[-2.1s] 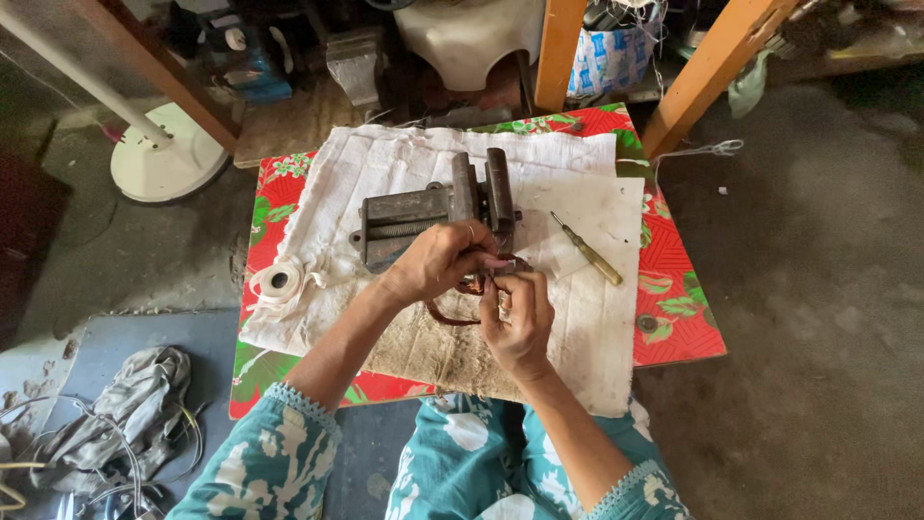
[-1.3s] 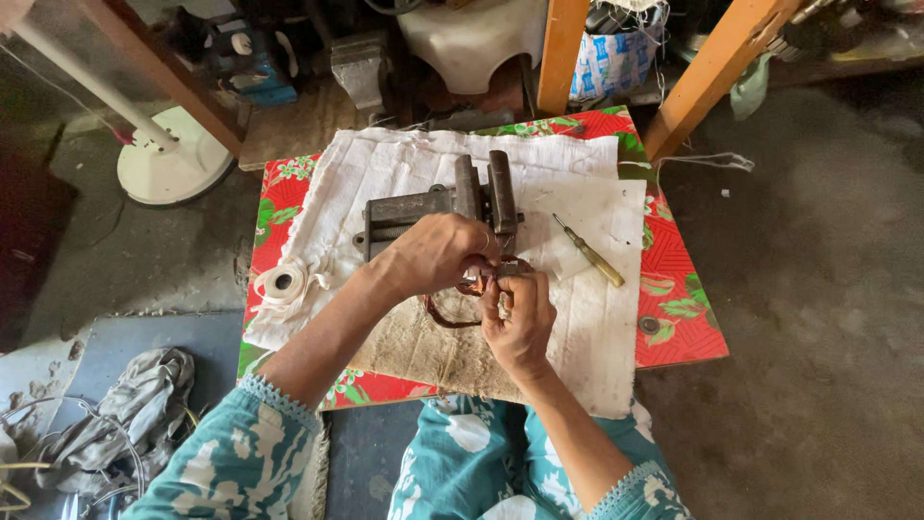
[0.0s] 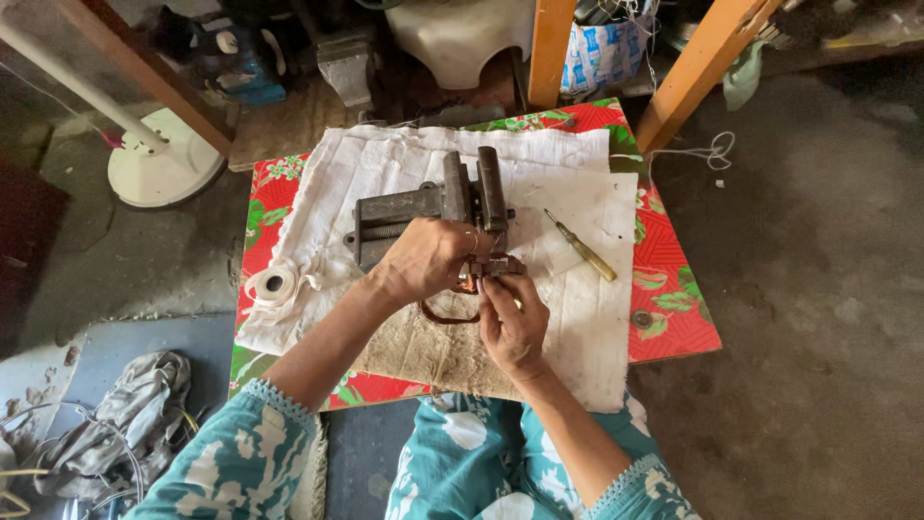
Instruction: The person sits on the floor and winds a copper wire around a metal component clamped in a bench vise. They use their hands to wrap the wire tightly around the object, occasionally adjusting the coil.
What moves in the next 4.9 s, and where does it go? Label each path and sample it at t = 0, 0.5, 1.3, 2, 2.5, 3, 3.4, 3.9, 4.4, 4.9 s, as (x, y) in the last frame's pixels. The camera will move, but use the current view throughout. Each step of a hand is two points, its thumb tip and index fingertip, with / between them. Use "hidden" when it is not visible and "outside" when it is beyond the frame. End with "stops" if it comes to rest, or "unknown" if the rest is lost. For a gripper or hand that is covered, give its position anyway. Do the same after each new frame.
left hand: (473, 265)/(483, 254) (462, 247)/(480, 249) (491, 262)/(489, 252) (478, 258)/(486, 254) (479, 240)/(486, 241) (465, 223)/(497, 229) (524, 286)/(527, 219) (426, 260)/(411, 225) (481, 311)/(452, 201) (478, 267)/(491, 243)

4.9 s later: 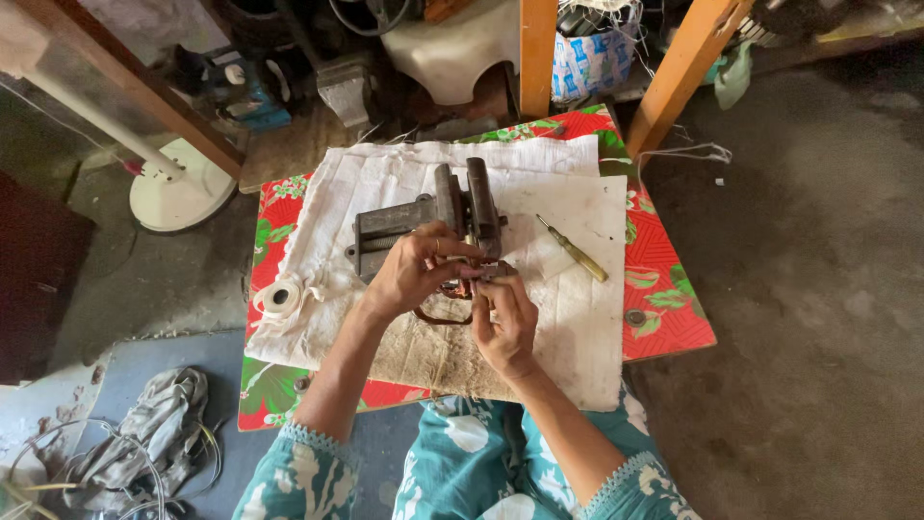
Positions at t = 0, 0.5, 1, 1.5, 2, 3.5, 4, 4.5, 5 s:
copper wire coil: (445, 286) (446, 291) (445, 294) (441, 295) (442, 294) (434, 292) stops
left hand: (466, 274)/(477, 250) (467, 259)/(470, 253) (464, 259)/(468, 254) (465, 266)/(469, 257) (465, 265)/(468, 257) (363, 288)/(375, 281) (393, 288)/(394, 299) stops
right hand: (480, 293)/(482, 287) (479, 291)/(482, 284) (477, 290)/(482, 284) (477, 293)/(480, 288) (477, 292)/(482, 287) (480, 267)/(457, 267) (482, 265)/(459, 271) (489, 266)/(467, 273) (487, 266)/(466, 274)

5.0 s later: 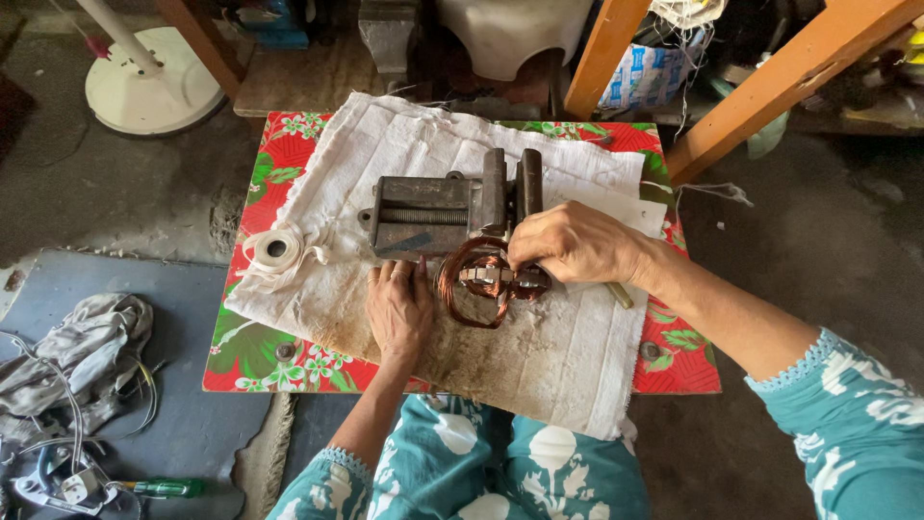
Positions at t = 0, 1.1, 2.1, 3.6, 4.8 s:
right hand: (542, 263)/(519, 266) (535, 254)/(515, 266) (517, 263)/(509, 259) (511, 275)/(513, 265) (511, 262)/(513, 254)

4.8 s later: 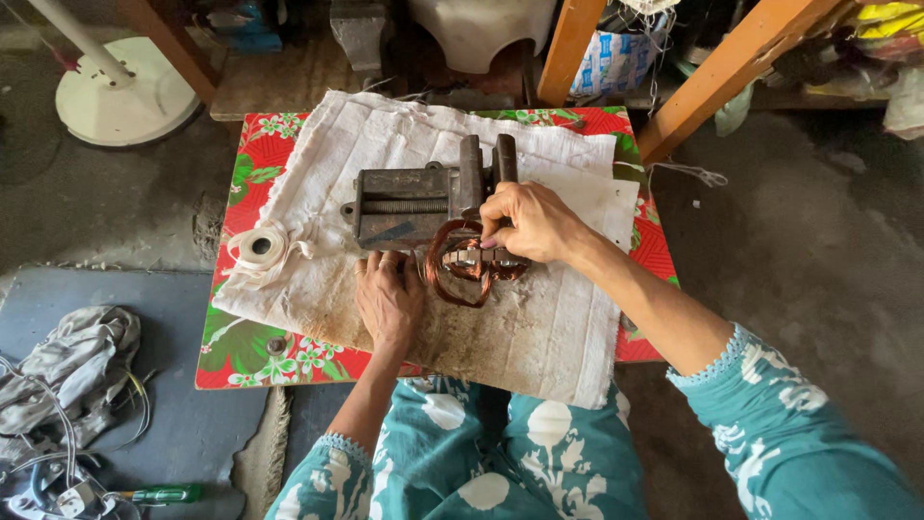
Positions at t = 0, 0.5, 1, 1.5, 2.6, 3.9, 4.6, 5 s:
copper wire coil: (458, 263) (461, 263) (460, 264) (458, 267) (479, 262) (522, 254) (529, 251) (529, 263)
left hand: (411, 259)/(403, 262) (412, 259)/(406, 257) (411, 259)/(404, 258) (412, 257)/(406, 259) (442, 263)/(474, 245) (553, 300)/(545, 272) (527, 296)/(530, 259) (515, 245)/(499, 198)
right hand: (490, 246)/(491, 238) (497, 245)/(494, 238) (500, 275)/(487, 240) (501, 272)/(490, 246) (505, 270)/(501, 239) (508, 233)/(501, 207) (519, 209)/(513, 212) (523, 214)/(517, 205)

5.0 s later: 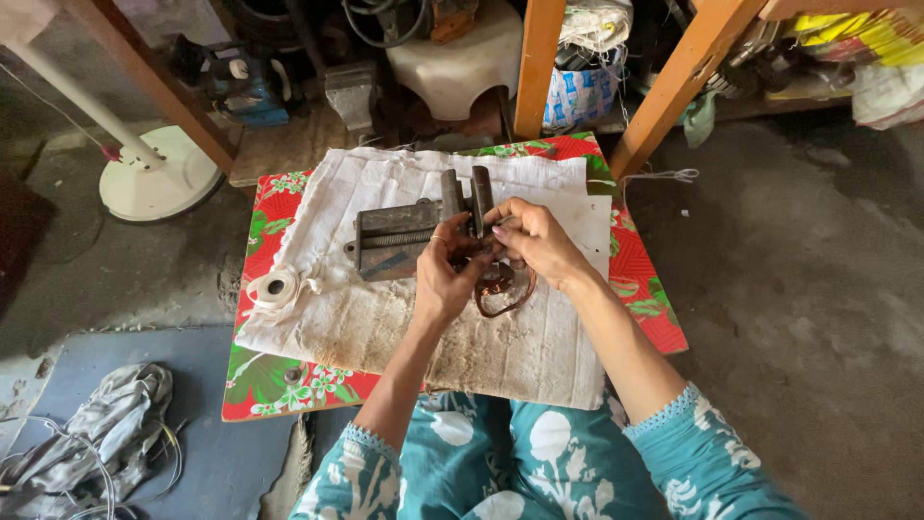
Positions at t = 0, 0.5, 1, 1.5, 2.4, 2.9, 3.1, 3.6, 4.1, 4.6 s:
copper wire coil: (502, 274) (501, 275) (497, 280) (500, 275) (499, 278) (502, 279) (501, 280) (492, 290) (483, 290) (484, 290)
left hand: (486, 259)/(468, 220) (476, 254)/(479, 229) (478, 252)/(482, 238) (480, 249)/(487, 237) (480, 250)/(484, 237) (496, 249)/(497, 238) (491, 248)/(500, 240) (484, 255)/(496, 248) (484, 255)/(498, 253) (488, 261)/(499, 260)
right hand: (492, 231)/(486, 224) (514, 232)/(504, 231) (505, 235)/(516, 216) (501, 254)/(503, 231) (514, 245)/(505, 241) (519, 249)/(507, 243) (518, 253)/(508, 248) (507, 274)/(513, 270) (497, 288)/(505, 275) (499, 290)/(507, 275)

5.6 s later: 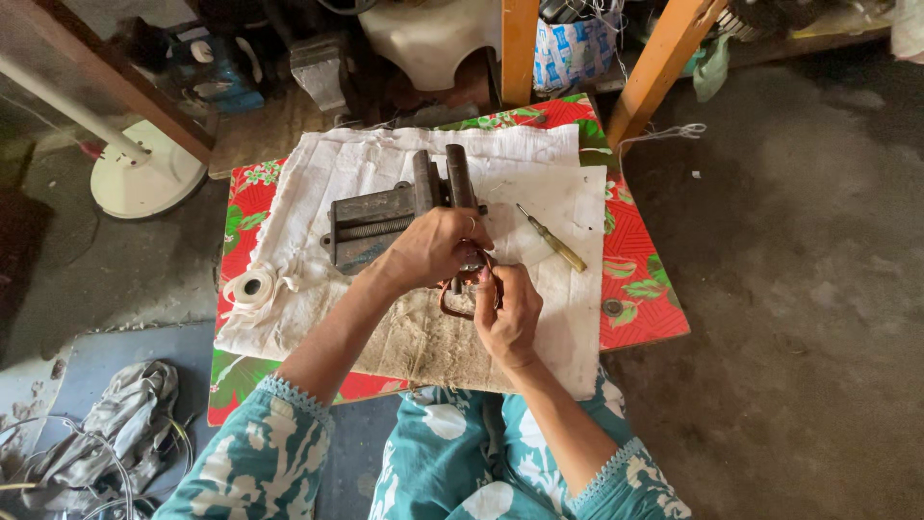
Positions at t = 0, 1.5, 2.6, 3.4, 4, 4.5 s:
left hand: (473, 254)/(486, 245) (478, 241)/(483, 235) (485, 239)/(484, 234) stops

